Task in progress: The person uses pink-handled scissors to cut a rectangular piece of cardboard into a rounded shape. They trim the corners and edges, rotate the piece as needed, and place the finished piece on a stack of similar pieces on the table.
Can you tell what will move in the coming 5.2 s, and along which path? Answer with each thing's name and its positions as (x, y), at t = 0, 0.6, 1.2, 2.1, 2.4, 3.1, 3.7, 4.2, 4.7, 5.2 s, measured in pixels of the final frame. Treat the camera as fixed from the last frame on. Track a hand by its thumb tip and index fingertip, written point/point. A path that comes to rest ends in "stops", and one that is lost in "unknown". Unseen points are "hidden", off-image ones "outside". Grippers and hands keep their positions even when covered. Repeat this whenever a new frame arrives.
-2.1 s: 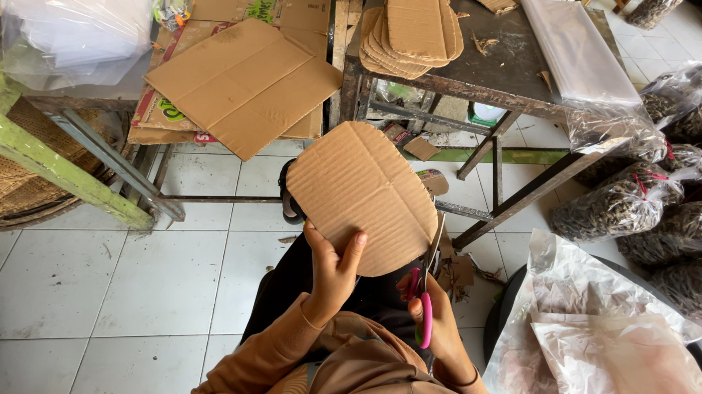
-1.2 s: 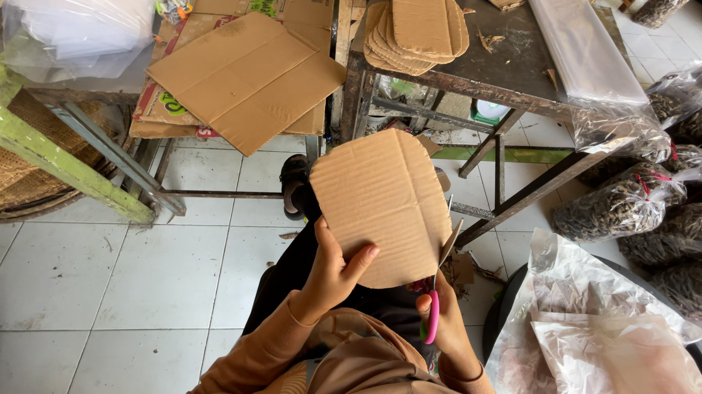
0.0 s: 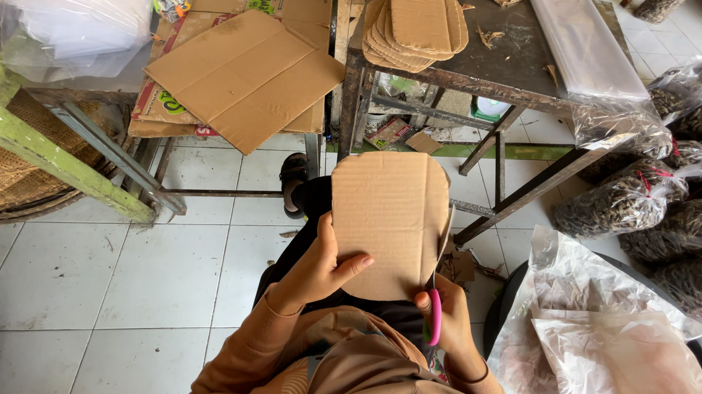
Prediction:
rounded brown cardboard piece: (389, 225) (391, 233) (392, 242) (382, 257) (377, 261) (350, 267) (388, 226) (356, 203) (359, 211) (360, 217)
pink-handled scissors: (434, 280) (437, 274) (439, 268) (443, 266) (444, 270) (439, 266) (484, 238) (435, 244) (426, 255) (427, 264)
left hand: (369, 262)/(344, 207) (372, 267)/(351, 213) (370, 274)/(351, 221) (356, 284)/(345, 237) (344, 285)/(336, 228) (327, 267)/(344, 221) (336, 211)/(355, 199) (362, 235)/(367, 224) (365, 245)/(365, 235) (365, 249)/(368, 236)
right hand: (418, 297)/(414, 291) (424, 289)/(422, 300) (428, 281)/(424, 296) (437, 289)/(426, 295) (441, 298)/(422, 282) (431, 291)/(422, 297) (445, 246)/(445, 235) (418, 263)/(408, 255) (414, 286)/(408, 276) (406, 291)/(411, 273)

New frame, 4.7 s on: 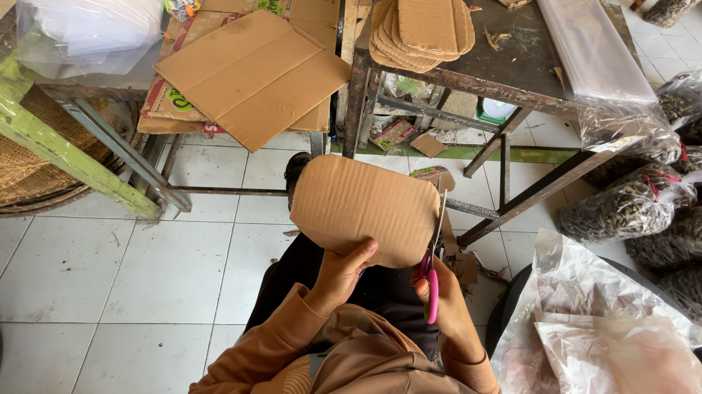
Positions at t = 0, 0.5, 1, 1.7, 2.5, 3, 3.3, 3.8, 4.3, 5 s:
rounded brown cardboard piece: (365, 210) (367, 215) (371, 223) (365, 224) (361, 194) (362, 199) (358, 198) (372, 215) (378, 225) (383, 240)
pink-handled scissors: (432, 255) (433, 264) (440, 266) (440, 268) (421, 275) (412, 285) (412, 276) (419, 279) (423, 276) (425, 271)
left hand: (371, 243)/(371, 234) (371, 248)/(374, 235) (372, 256)/(377, 249) (365, 260)/(369, 247) (338, 211)/(337, 212) (335, 215)/(325, 204) (332, 216)/(319, 204) (346, 231)/(329, 216) (351, 241)/(337, 225) (356, 256)/(339, 238)
right hand: (420, 286)/(414, 276) (412, 290)/(417, 273) (424, 290)/(424, 282) (418, 288)/(427, 292) (398, 298)/(418, 285) (386, 306)/(401, 280) (390, 296)/(400, 291) (396, 295)/(409, 295) (398, 294)/(414, 292) (415, 295)/(404, 265)

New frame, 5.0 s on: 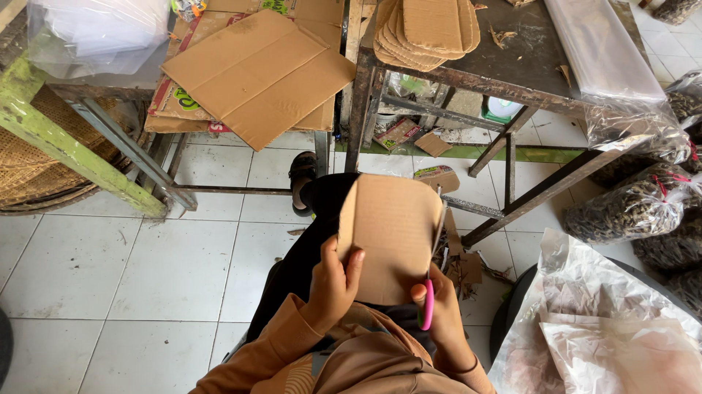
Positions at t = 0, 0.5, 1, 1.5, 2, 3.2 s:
rounded brown cardboard piece: (388, 239) (391, 244) (379, 249) (373, 260) (358, 255) (371, 275)
left hand: (360, 254)/(344, 237) (362, 261)/(347, 240) (348, 261)/(335, 237) (346, 267)/(335, 244) (328, 235)/(322, 232) (376, 255)/(344, 253)
right hand: (420, 294)/(409, 264) (424, 292)/(411, 260) (421, 299)/(424, 279) (417, 301)/(434, 280) (417, 308)/(446, 300) (415, 310)/(429, 297)

